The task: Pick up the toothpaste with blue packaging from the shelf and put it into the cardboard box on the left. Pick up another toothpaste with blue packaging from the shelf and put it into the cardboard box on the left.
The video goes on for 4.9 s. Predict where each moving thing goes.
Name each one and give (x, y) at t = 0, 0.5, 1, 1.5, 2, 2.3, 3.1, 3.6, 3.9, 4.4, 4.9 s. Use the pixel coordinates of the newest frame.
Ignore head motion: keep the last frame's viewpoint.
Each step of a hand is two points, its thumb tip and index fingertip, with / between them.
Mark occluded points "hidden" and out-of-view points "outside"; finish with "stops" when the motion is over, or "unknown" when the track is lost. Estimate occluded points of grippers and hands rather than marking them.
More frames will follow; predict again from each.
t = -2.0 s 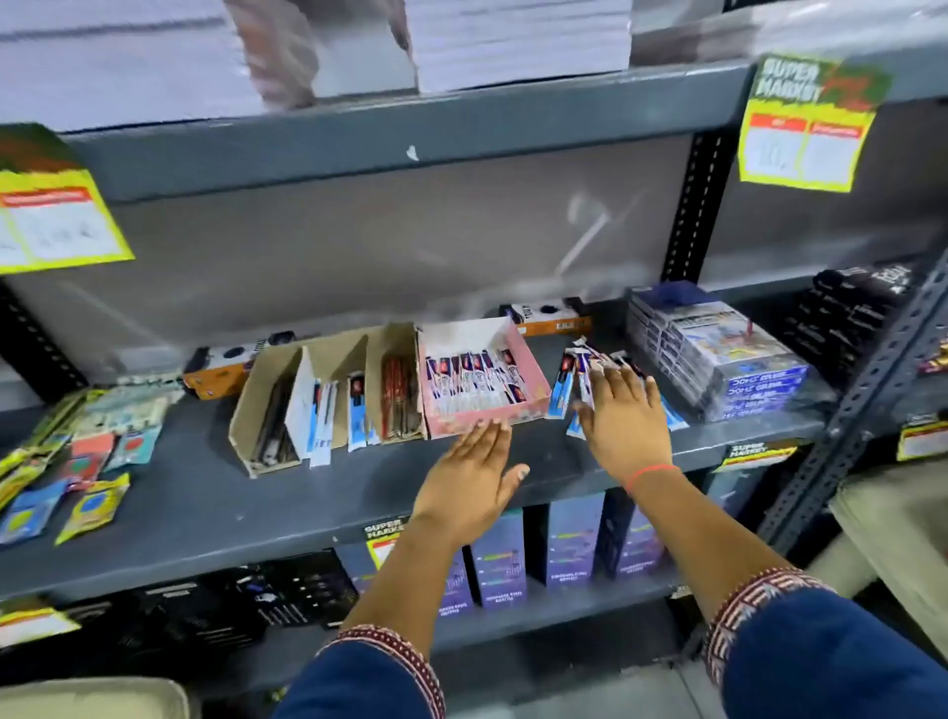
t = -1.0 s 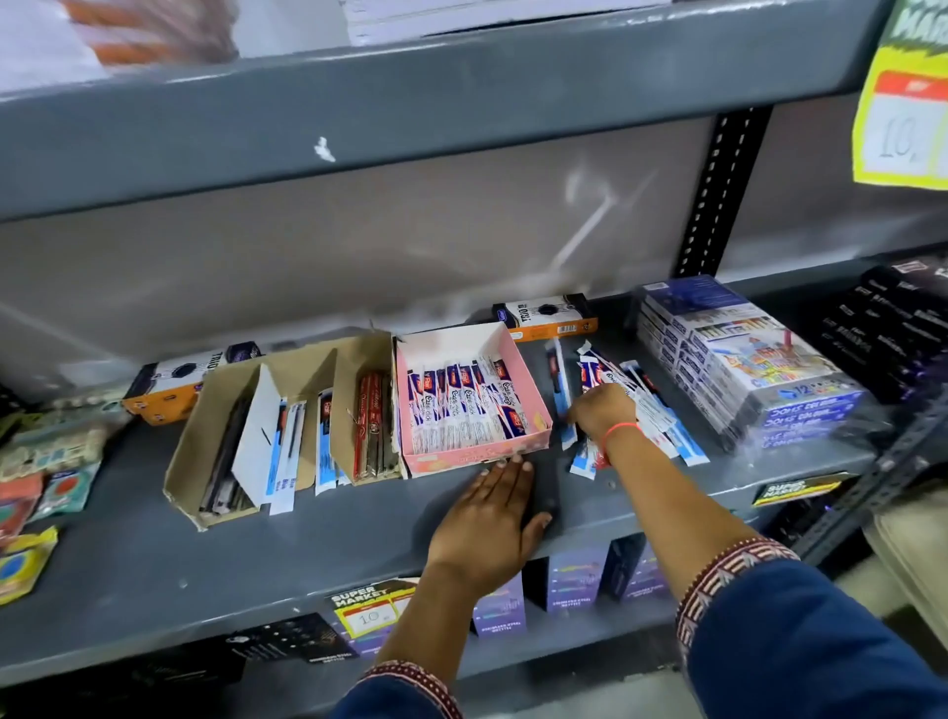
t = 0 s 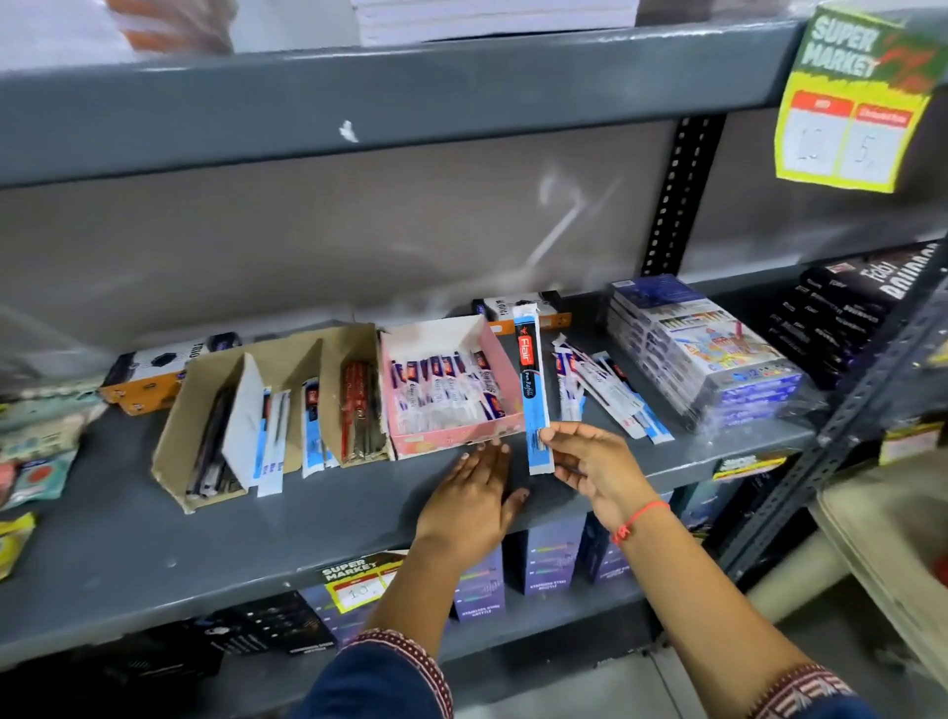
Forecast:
blue toothpaste packet: (532, 388) (305, 447) (315, 423) (306, 411) (315, 424) stops
blue toothpaste packet: (570, 400) (570, 400) (570, 400) (570, 400) (570, 400) (570, 400) (572, 415) (611, 405) (653, 383) (620, 366) (567, 365)
left hand: (522, 482)/(505, 434) (344, 552)/(337, 515) (248, 559)/(230, 508) (254, 568)/(235, 523) (433, 516)/(417, 467) (495, 493)/(477, 442) stops
right hand: (537, 436)/(543, 430) (322, 498)/(312, 481) (308, 480)/(299, 456) (307, 455)/(305, 449) (501, 434)/(498, 415) (596, 438)/(597, 416) (586, 429)/(588, 420) (621, 398)/(634, 400) (658, 401)/(649, 396) (606, 402)/(620, 396) (561, 401)/(571, 397)

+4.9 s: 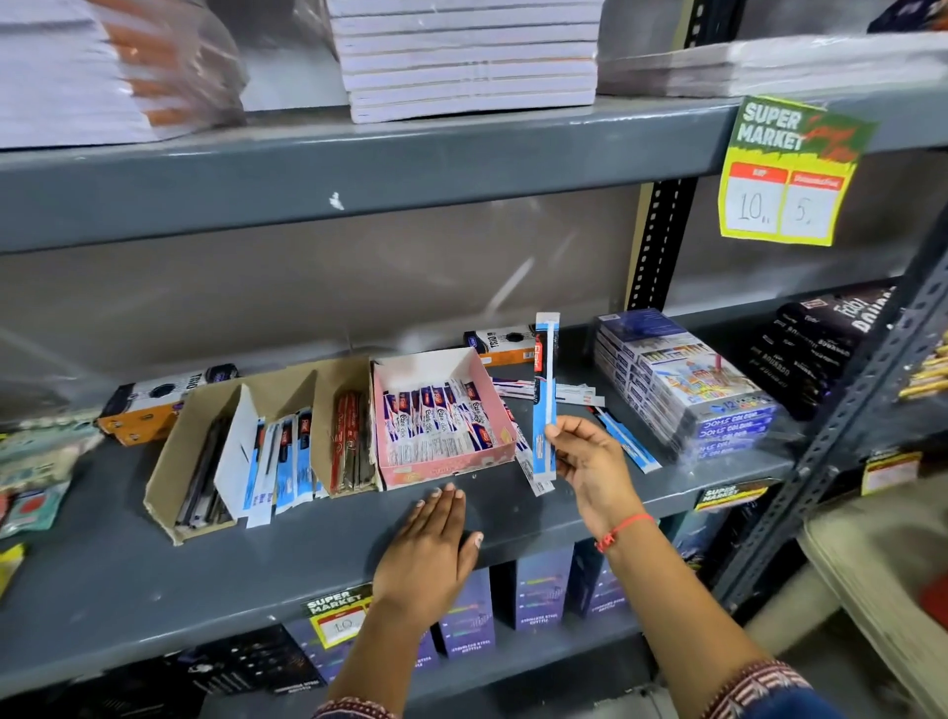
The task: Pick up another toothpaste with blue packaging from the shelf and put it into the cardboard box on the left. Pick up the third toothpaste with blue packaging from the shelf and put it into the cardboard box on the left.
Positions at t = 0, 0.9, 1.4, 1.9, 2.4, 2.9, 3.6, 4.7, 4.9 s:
blue toothpaste packet: (545, 397) (294, 467) (286, 431) (282, 430) (300, 455) hidden hidden hidden hidden
blue toothpaste packet: (625, 439) (625, 439) (625, 439) (625, 439) (625, 439) (625, 439) (622, 422) (543, 407) (511, 413)
left hand: (477, 524)/(459, 476) (273, 567)/(264, 523) (249, 586)/(250, 575) (248, 598)/(248, 571) (372, 603)/(361, 563) (501, 509)/(481, 466) (501, 511)/(483, 470) (501, 509)/(482, 468) (487, 516)/(473, 473)
right hand: (541, 432)/(549, 429) (328, 492)/(296, 498) (285, 461)/(299, 456) (284, 460)/(289, 453) (422, 458)/(415, 433) (642, 435)/(643, 423) (627, 448)/(644, 446) (547, 466)/(554, 447) (519, 468)/(520, 450)

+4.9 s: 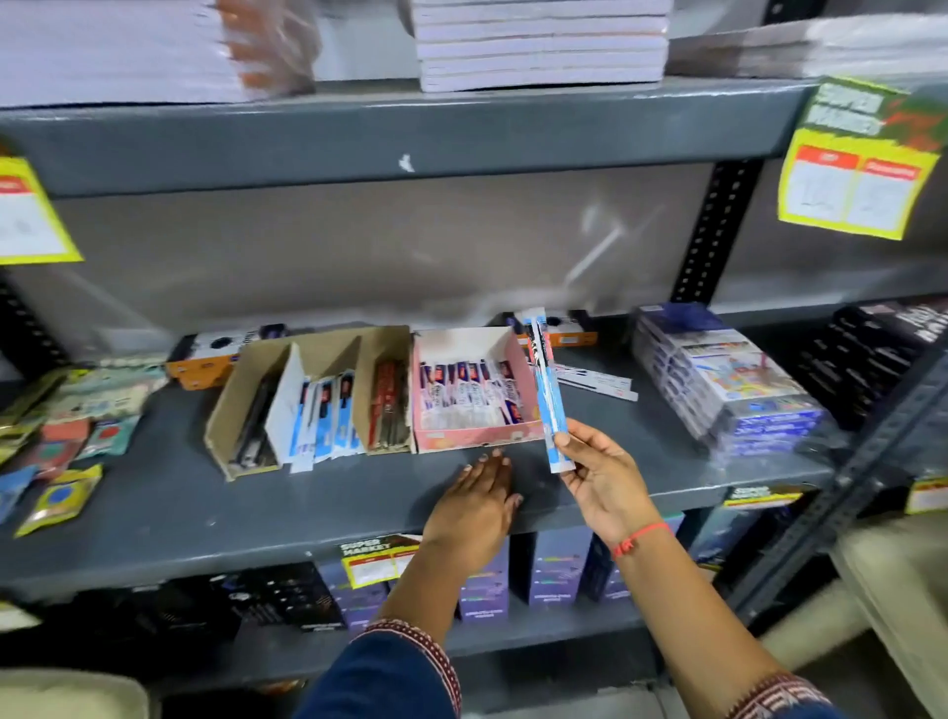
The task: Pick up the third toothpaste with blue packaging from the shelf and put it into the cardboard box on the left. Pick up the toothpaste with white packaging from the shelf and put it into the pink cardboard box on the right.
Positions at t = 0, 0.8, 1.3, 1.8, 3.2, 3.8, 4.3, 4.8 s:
blue toothpaste packet: (547, 390) (306, 436) (303, 406) (316, 396) hidden hidden hidden hidden
white toothpaste packet: (556, 442) (556, 442) (556, 442) (556, 442) (562, 425) (574, 373) (472, 378) (476, 384)
left hand: (513, 488)/(503, 446) (258, 518)/(250, 471) (258, 520)/(251, 467) (260, 518)/(252, 467) (510, 492)/(497, 444) (478, 482)/(480, 444) (475, 479)/(479, 444) (478, 496)/(479, 467)
right hand: (550, 444)/(552, 426) (336, 469)/(314, 468) (332, 434)/(321, 439) (326, 429)/(329, 420) (573, 431)/(571, 440) (570, 408)/(579, 393) (472, 392)/(484, 381) (493, 362)/(489, 371)

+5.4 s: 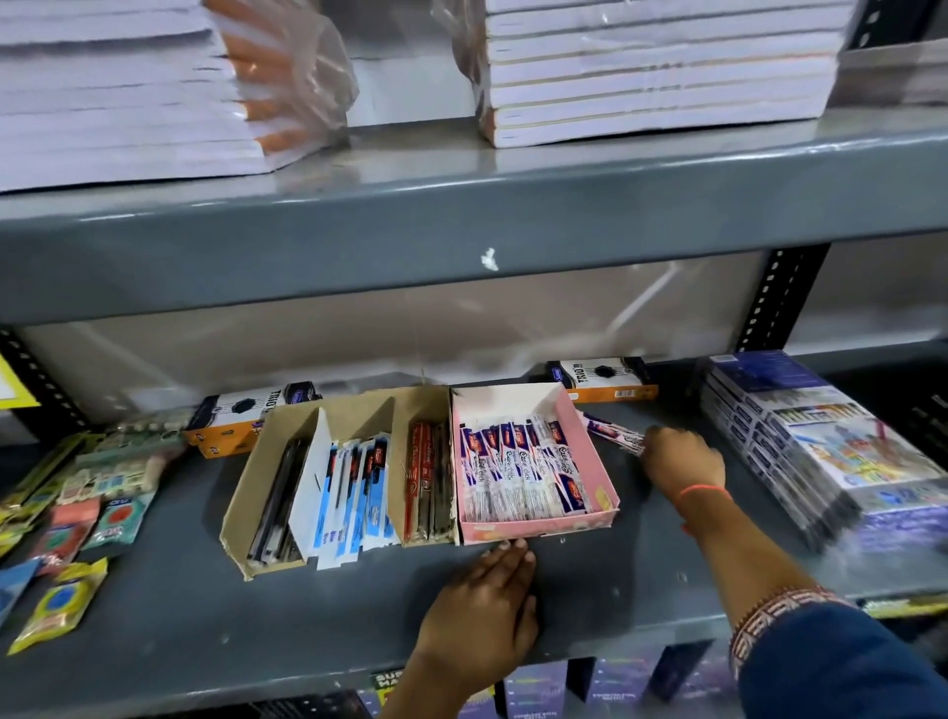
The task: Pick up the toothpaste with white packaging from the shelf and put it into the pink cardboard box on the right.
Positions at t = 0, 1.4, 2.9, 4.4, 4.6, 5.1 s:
white toothpaste packet: (628, 442) (521, 475) (538, 466) hidden hidden hidden
white toothpaste packet: (618, 430) (618, 430) (634, 437) (553, 433) stops
left hand: (538, 639)/(539, 596) (532, 622)/(531, 581) (547, 663)/(545, 608) (539, 590)/(540, 532) (543, 650)/(536, 591) (539, 643)/(535, 593)
right hand: (658, 451)/(652, 447) (532, 477)/(524, 459) (648, 465)/(640, 459) (553, 486)/(568, 475) (553, 488)/(568, 477) (552, 475)/(552, 457)

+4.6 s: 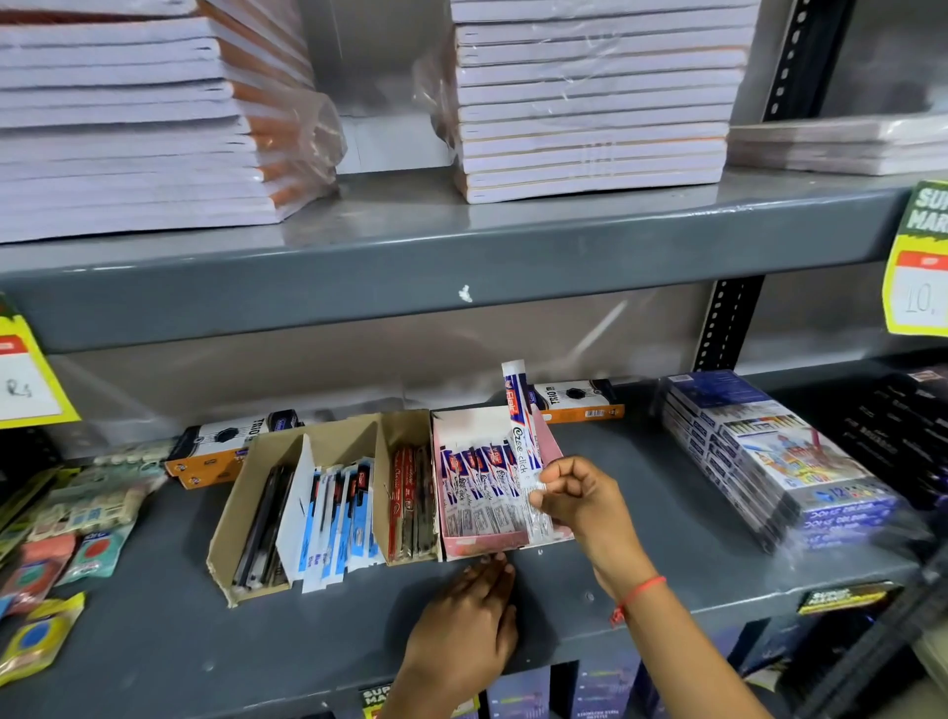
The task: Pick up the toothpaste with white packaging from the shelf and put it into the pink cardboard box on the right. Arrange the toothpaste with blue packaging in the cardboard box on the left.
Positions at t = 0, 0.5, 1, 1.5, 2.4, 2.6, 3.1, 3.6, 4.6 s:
white toothpaste packet: (526, 449) (521, 451) (514, 466) (530, 459) (515, 421) (523, 477) (521, 474) (524, 481) (527, 483)
left hand: (524, 660)/(516, 603) (520, 653)/(516, 605) (518, 638)/(519, 596) (529, 674)/(526, 613) (529, 674)/(525, 610) (530, 672)/(526, 610) (526, 671)/(523, 605) (523, 659)/(522, 602) (321, 687)/(326, 652)
right hand: (529, 500)/(542, 487) (528, 489)/(527, 471) (488, 500)/(478, 489) (547, 480)/(539, 479) (554, 437)/(540, 441) (551, 439)/(524, 442) (523, 441)/(511, 436) (524, 452)/(521, 462) (305, 555)/(314, 547)

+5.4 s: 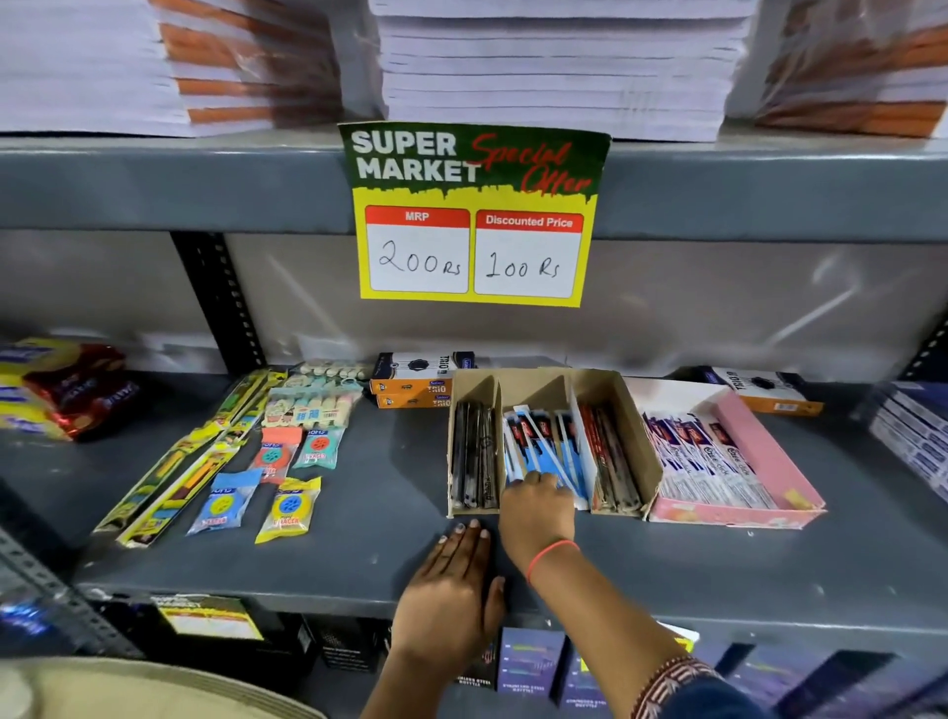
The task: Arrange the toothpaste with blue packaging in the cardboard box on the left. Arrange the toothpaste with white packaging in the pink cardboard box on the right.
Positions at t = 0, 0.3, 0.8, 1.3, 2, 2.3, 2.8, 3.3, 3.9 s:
left hand: (496, 596)/(480, 559) (495, 600)/(480, 554) (496, 588)/(483, 552) (497, 591)/(484, 557) (495, 586)/(485, 562) (495, 587)/(485, 562) (499, 576)/(480, 571) (564, 546)/(519, 561) (551, 550)/(522, 509)
right hand: (525, 503)/(526, 487) (535, 493)/(530, 469) (527, 495)/(518, 476) (517, 511)/(521, 467) (539, 514)/(528, 458) (547, 503)/(525, 459) (562, 508)/(558, 502) (674, 475)/(669, 456) (662, 470)/(661, 442)

